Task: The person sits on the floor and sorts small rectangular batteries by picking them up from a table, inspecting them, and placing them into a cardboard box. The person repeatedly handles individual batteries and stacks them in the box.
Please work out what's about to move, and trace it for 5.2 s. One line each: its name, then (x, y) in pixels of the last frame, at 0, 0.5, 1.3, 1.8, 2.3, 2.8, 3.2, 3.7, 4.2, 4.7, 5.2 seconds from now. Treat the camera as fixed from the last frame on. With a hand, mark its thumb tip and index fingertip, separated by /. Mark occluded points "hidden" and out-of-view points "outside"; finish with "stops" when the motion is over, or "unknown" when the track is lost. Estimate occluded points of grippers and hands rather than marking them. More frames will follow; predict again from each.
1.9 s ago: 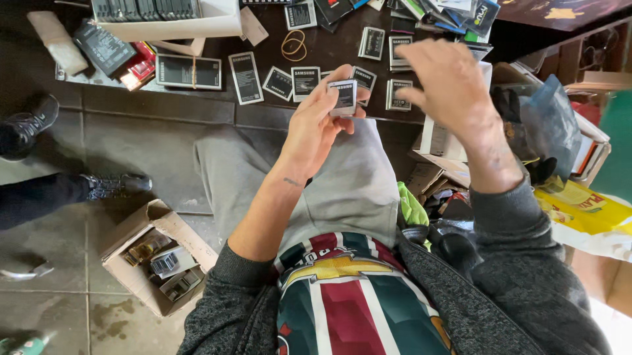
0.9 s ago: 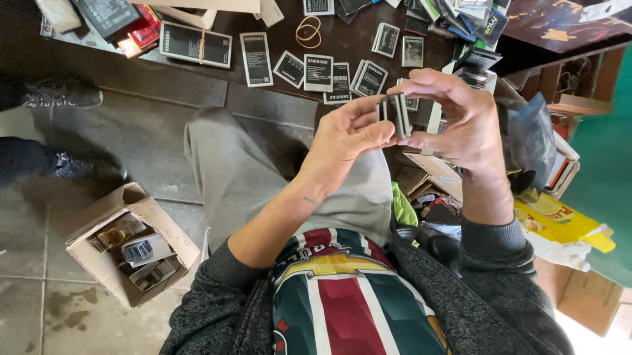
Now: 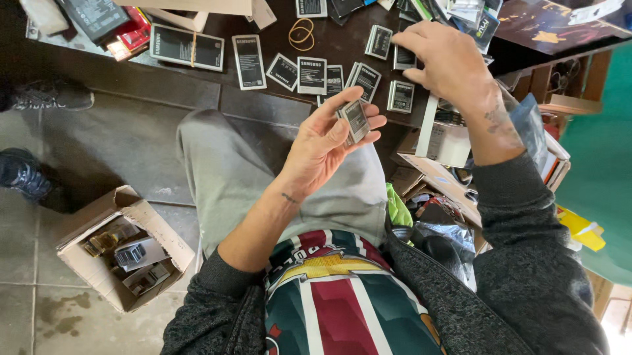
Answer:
stack of small Samsung batteries: (354, 120) (351, 124) (356, 137) (342, 132) (337, 143) (342, 142) (304, 135) (266, 130) (277, 140) (294, 157) (258, 131)
small Samsung battery: (403, 57) (400, 73) (389, 161) (421, 62) (400, 59) stops
tan rubber band: (301, 32) (301, 32) (301, 32) (301, 32) (301, 32) (301, 32) (301, 32) (298, 38) (321, 109) (309, 133) (303, 170)
left hand: (345, 122)/(359, 92) (352, 122)/(355, 101) (373, 146)/(353, 138) (356, 147)/(330, 146) (351, 164)/(321, 159) (349, 161)/(336, 147) (306, 141)/(298, 136) (269, 141)/(265, 137) (274, 146)/(279, 137) (287, 165)/(295, 155) (267, 141)/(261, 134)
right hand: (411, 71)/(397, 37) (401, 86)/(401, 45) (361, 163)/(377, 109) (411, 77)/(411, 25) (348, 157)/(349, 107) (331, 151)/(350, 104) (317, 138)/(311, 89) (303, 29)/(295, 26) (330, 117)/(325, 80) (305, 184)/(345, 52) (328, 206)/(365, 101)

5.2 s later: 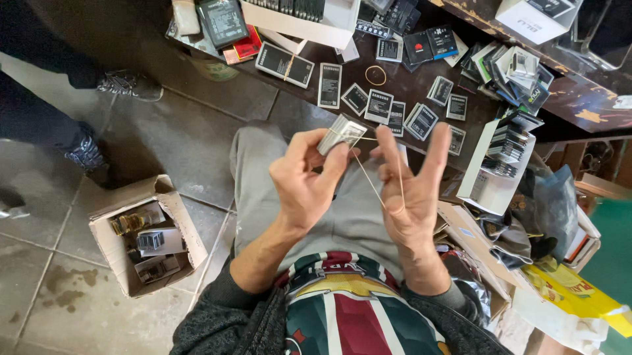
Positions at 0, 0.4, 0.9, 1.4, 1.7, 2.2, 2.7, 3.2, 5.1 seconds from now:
stack of small Samsung batteries: (341, 136) (368, 198) (311, 193) (273, 224) (204, 280) (179, 279) (163, 251) (179, 244) (152, 256)
stack of black Samsung batteries: (421, 121) (421, 121) (421, 121) (421, 121) hidden hidden hidden hidden (278, 183)
tan rubber band: (375, 176) (371, 191) (304, 199) (266, 232) (200, 286) hidden hidden hidden hidden
left hand: (347, 146)/(342, 140) (347, 198)/(354, 195) (302, 201)/(313, 190) (261, 240)/(271, 234) (202, 295)/(186, 275) (173, 289)/(164, 280) (161, 255)/(155, 254) (182, 251)/(176, 253) (246, 207)/(267, 194)
right hand: (394, 209)/(441, 129) (374, 200)/(369, 136) (314, 226)/(313, 154) (277, 244)/(261, 184) (205, 273)/(184, 239) (183, 280)/(166, 249) (248, 216)/(244, 184) (284, 212)/(273, 193) (364, 75)/(357, 61)

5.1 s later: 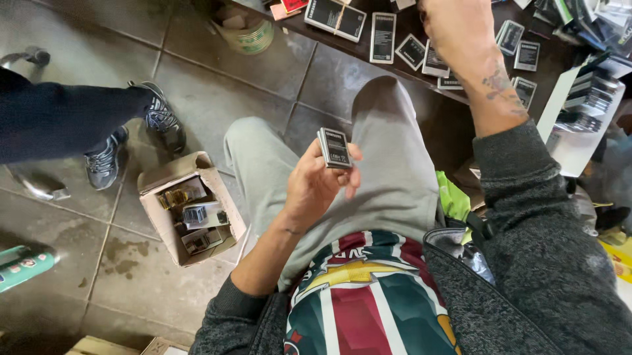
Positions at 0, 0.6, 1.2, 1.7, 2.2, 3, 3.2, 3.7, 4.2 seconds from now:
stack of black Samsung batteries: (335, 148) (332, 174) (321, 156) (337, 168) (326, 160) (332, 186) (337, 190) (323, 176) (317, 171)
tan rubber band: hidden (379, 131) (363, 141) (368, 142) (375, 143) (351, 163) (333, 187) (323, 196) (354, 191)
left hand: (325, 161)/(342, 150) (333, 141)/(335, 133) (322, 154)/(316, 129) (341, 164)/(335, 139) (325, 170)/(325, 159) (319, 195)/(323, 194) (339, 199)/(333, 196) (330, 196)/(311, 209) (322, 186)/(305, 201)
right hand: (431, 22)/(425, 6) (386, 134)/(371, 122) (360, 142)/(351, 129) (324, 191)/(329, 141) (373, 150)/(369, 134) (340, 206)/(367, 93) (328, 220)/(322, 149) (339, 257)/(326, 218) (397, 207)/(381, 139)

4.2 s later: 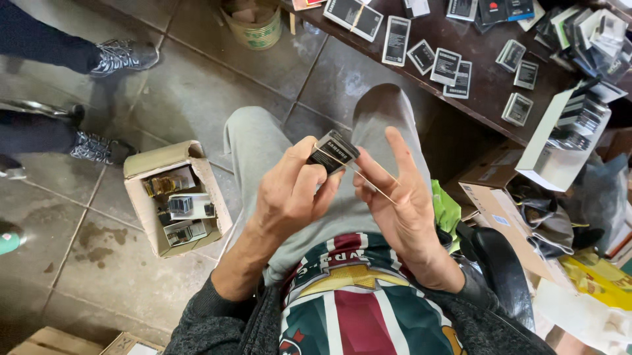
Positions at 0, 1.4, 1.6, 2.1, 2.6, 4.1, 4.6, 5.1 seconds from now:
stack of black Samsung batteries: (333, 152) (258, 213) (240, 219) (175, 220) (190, 213) hidden hidden hidden
tan rubber band: (363, 178) (258, 212) (240, 218) hidden hidden hidden hidden hidden
black and silver Samsung battery: (445, 66) hidden hidden hidden hidden (470, 77) stops
left hand: (336, 168)/(317, 183) (252, 198)/(268, 193) (240, 210)/(252, 199) (179, 223)/(174, 221) (196, 218)/(194, 212) (301, 114)/(305, 112) (356, 130)/(361, 130) (431, 120)/(434, 123)
right hand: (406, 195)/(391, 133) (254, 211)/(242, 198) (233, 219)/(219, 207) (241, 186)/(233, 180) (302, 170)/(300, 163) (461, 109)/(473, 47) (464, 102)/(471, 61) (505, 79)/(533, 51)

